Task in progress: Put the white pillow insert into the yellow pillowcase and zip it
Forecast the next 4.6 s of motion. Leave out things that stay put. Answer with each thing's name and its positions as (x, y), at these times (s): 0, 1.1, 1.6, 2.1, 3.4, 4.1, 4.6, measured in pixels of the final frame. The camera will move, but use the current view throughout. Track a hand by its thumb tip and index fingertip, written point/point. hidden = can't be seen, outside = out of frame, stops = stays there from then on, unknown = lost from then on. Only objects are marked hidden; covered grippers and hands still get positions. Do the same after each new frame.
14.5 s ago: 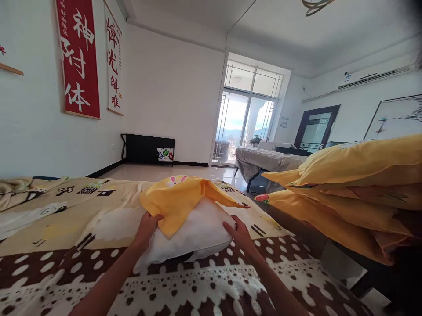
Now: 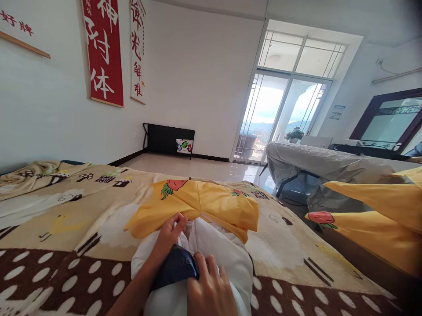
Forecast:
white pillow insert: (196, 268) (204, 270) (217, 298) outside (220, 307) outside (246, 315)
yellow pillowcase with carrot print: (196, 205) (198, 203) (196, 216) (194, 234) (200, 220) (204, 220) (206, 223)
left hand: (189, 214)/(184, 228) (174, 232)/(188, 226) unknown
right hand: (194, 280)/(191, 288) (231, 280)/(226, 282) (233, 254)/(231, 267) unknown

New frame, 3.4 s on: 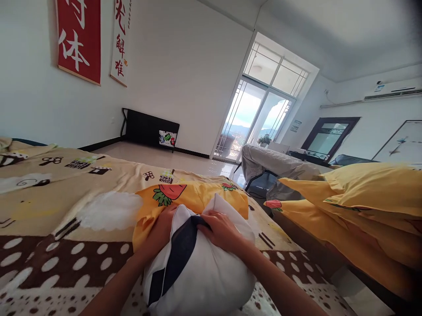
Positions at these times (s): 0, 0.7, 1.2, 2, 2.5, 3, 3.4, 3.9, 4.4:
white pillow insert: (201, 262) (202, 273) (218, 269) (217, 262) (212, 255) (227, 259) (230, 257) (238, 237) hidden
yellow pillowcase with carrot print: (188, 202) (192, 201) (194, 203) (197, 196) (193, 194) (198, 201) (199, 198) (193, 191) (189, 188)
left hand: (183, 212)/(191, 215) (186, 212)/(183, 215) (199, 235)/(201, 238) (191, 221)/(192, 204) (186, 217)/(187, 220) (193, 247)/(205, 243) (192, 226)/(190, 227) (183, 220)/(183, 228) (187, 222)/(189, 228)
right hand: (199, 225)/(200, 227) (202, 241)/(182, 230) (221, 230)/(218, 234) (231, 226)/(223, 218) (222, 219)/(218, 219) (239, 226)/(235, 227) (254, 241)/(247, 227) (187, 240)/(188, 224) unknown

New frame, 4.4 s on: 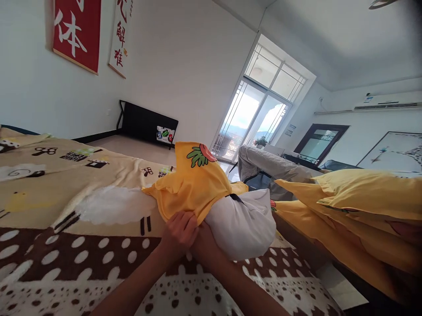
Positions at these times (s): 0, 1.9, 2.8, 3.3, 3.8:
white pillow insert: hidden (204, 262) (152, 273) (153, 266) (142, 241)
yellow pillowcase with carrot print: (194, 186) (174, 200) (155, 198) (154, 192) (128, 172)
left hand: (193, 219)/(194, 224) (181, 230)/(177, 239) (131, 202)/(129, 201) (155, 207)/(154, 210) (142, 197)/(145, 195)

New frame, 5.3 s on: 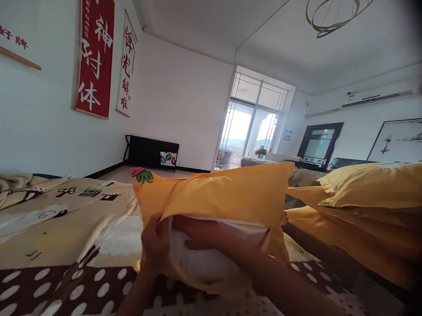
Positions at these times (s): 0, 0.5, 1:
white pillow insert: (210, 253) (213, 254) (208, 263)
yellow pillowcase with carrot print: (214, 215) (211, 228) (209, 232)
left hand: (165, 220)/(165, 221) (183, 240)/(189, 240) (187, 251)/(187, 258)
right hand: (186, 251)/(170, 227) (222, 262)/(214, 243) (230, 254)/(223, 244)

